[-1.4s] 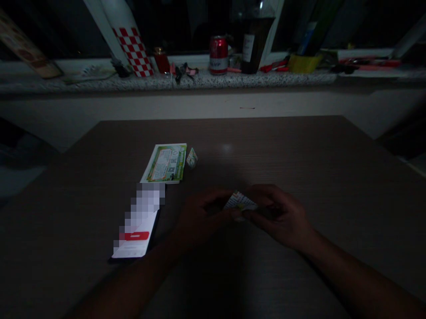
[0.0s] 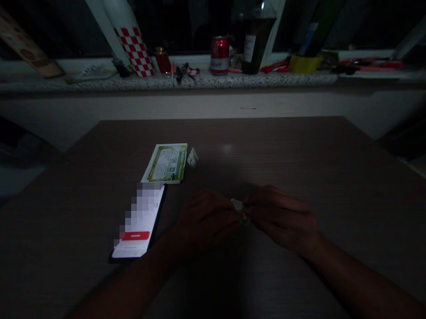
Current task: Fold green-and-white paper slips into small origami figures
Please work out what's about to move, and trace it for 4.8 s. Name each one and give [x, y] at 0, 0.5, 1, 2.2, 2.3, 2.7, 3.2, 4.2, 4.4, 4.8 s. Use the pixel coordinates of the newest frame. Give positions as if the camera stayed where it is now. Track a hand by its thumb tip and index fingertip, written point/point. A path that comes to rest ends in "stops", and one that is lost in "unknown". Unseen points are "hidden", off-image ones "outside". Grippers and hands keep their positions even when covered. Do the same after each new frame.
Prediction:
green-and-white printed paper slip: [240, 211] [238, 214] [240, 221] [244, 217] [246, 215] [245, 219] [243, 227] [242, 222] [240, 220] [239, 219]
left hand: [239, 223]/[242, 219] [242, 227]/[242, 207] [240, 222]/[244, 222] [237, 224]/[236, 229] [239, 225]/[240, 226] [238, 219]/[229, 231] [246, 222]/[247, 221] [240, 220]/[240, 222] [237, 214]/[238, 216] [234, 211]/[234, 213]
right hand: [253, 219]/[245, 218] [251, 223]/[244, 215] [247, 232]/[243, 225] [253, 220]/[257, 229] [254, 220]/[259, 229] [253, 223]/[258, 233] [250, 229]/[257, 238] [249, 221]/[252, 216] [247, 215]/[250, 207] [247, 212]/[248, 210]

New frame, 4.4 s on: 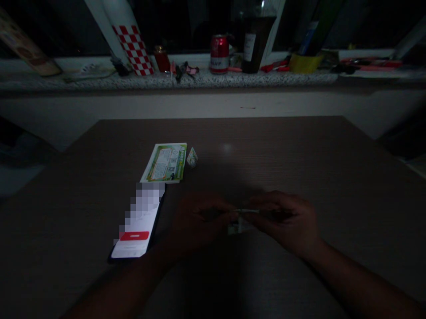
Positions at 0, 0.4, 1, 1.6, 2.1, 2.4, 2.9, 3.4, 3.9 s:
green-and-white printed paper slip: [240, 220] [239, 219] [241, 224] [237, 220] [239, 191] [236, 194] [239, 201] [241, 208] [240, 214]
left hand: [237, 214]/[238, 216] [234, 211]/[234, 213] [236, 213]/[235, 217] [235, 209]/[238, 209] [230, 204]/[221, 206] [237, 207]/[234, 214] [237, 211]/[239, 210] [239, 214]/[232, 223] [238, 218]/[232, 223]
right hand: [247, 215]/[250, 207] [247, 212]/[248, 210] [248, 216]/[250, 217] [244, 211]/[241, 211] [250, 206]/[247, 197] [247, 207]/[250, 200] [240, 214]/[247, 218] [244, 211]/[253, 222] [245, 213]/[242, 213]

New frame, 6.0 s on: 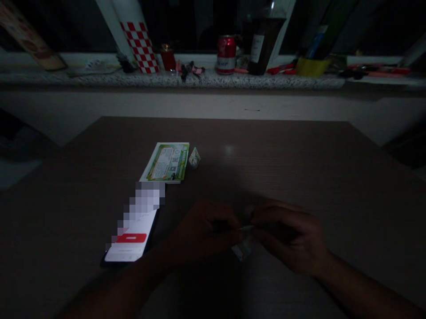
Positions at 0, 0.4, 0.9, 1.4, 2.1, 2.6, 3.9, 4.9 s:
green-and-white printed paper slip: [244, 242] [245, 243] [245, 244] [246, 244] [249, 206] [248, 199] [242, 212] [241, 221]
left hand: [245, 235]/[239, 243] [246, 236]/[239, 244] [246, 237]/[238, 244] [248, 238]/[240, 245] [236, 215]/[235, 219] [243, 220]/[239, 198] [243, 216]/[242, 220] [243, 213]/[244, 219]
right hand: [256, 231]/[254, 231] [256, 230]/[255, 231] [257, 229]/[255, 230] [259, 233]/[258, 235] [261, 213]/[262, 217] [260, 210]/[258, 215] [253, 215]/[250, 215] [249, 214]/[250, 216]

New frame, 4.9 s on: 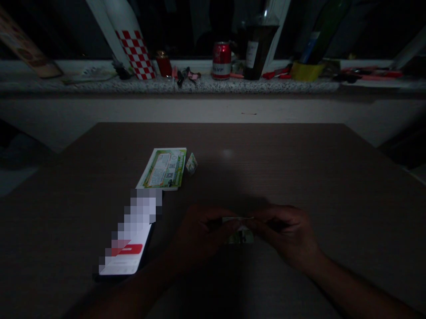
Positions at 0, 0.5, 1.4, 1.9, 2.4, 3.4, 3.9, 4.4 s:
green-and-white printed paper slip: [239, 229] [242, 232] [246, 235] [248, 221] [250, 229] [253, 233] [248, 227] [244, 220]
left hand: [240, 221]/[242, 227] [240, 224]/[249, 221] [235, 234]/[246, 234] [234, 225]/[240, 225] [243, 234]/[246, 232] [241, 238]/[244, 243] [236, 222]/[235, 205] [239, 212]/[233, 207]
right hand: [247, 222]/[248, 224] [250, 223]/[250, 224] [255, 223]/[259, 230] [256, 229]/[254, 223] [259, 235]/[257, 239] [267, 230]/[269, 236] [263, 221]/[267, 225] [258, 228]/[255, 223]

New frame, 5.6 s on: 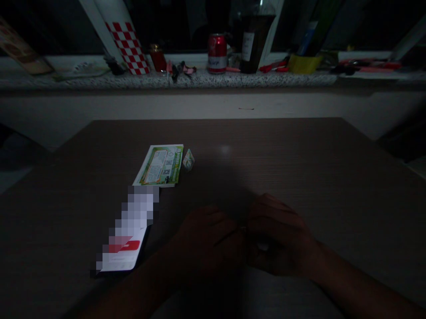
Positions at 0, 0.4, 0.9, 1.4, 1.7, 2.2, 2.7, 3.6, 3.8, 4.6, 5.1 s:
green-and-white printed paper slip: [245, 231] [246, 232] [251, 225] [247, 220] [247, 218] [250, 220] [249, 239] [251, 229] [245, 227] [243, 233] [256, 222]
left hand: [243, 244]/[236, 248] [242, 246]/[238, 250] [235, 233]/[236, 226] [239, 230]/[238, 227] [237, 223]/[237, 223] [235, 223]/[236, 224] [245, 242]/[246, 243] [235, 232]/[240, 236] [236, 230]/[241, 229] [234, 237]/[237, 235] [223, 225]/[226, 226]
right hand: [247, 238]/[251, 244] [254, 236]/[258, 243] [267, 226]/[270, 230] [255, 223]/[254, 223] [255, 223]/[256, 221] [257, 225]/[258, 224] [249, 238]/[250, 244] [257, 232]/[253, 231] [252, 229]/[250, 229] [248, 235]/[246, 239] [268, 220]/[267, 222]

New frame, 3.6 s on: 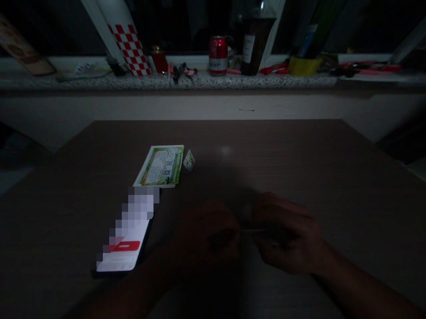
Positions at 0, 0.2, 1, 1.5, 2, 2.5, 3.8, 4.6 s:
green-and-white printed paper slip: [250, 230] [245, 228] [242, 234] [255, 224] [243, 219] [240, 227] [244, 213] [243, 228]
left hand: [234, 233]/[239, 237] [235, 231]/[240, 230] [233, 239]/[237, 236] [223, 226]/[225, 227] [238, 221]/[241, 225] [239, 221]/[242, 227] [239, 216]/[245, 211] [229, 211]/[231, 210]
right hand: [256, 233]/[253, 232] [252, 231]/[249, 231] [248, 237]/[245, 240] [268, 222]/[267, 223] [253, 217]/[255, 218] [248, 217]/[249, 220] [250, 214]/[250, 204] [258, 218]/[244, 221]

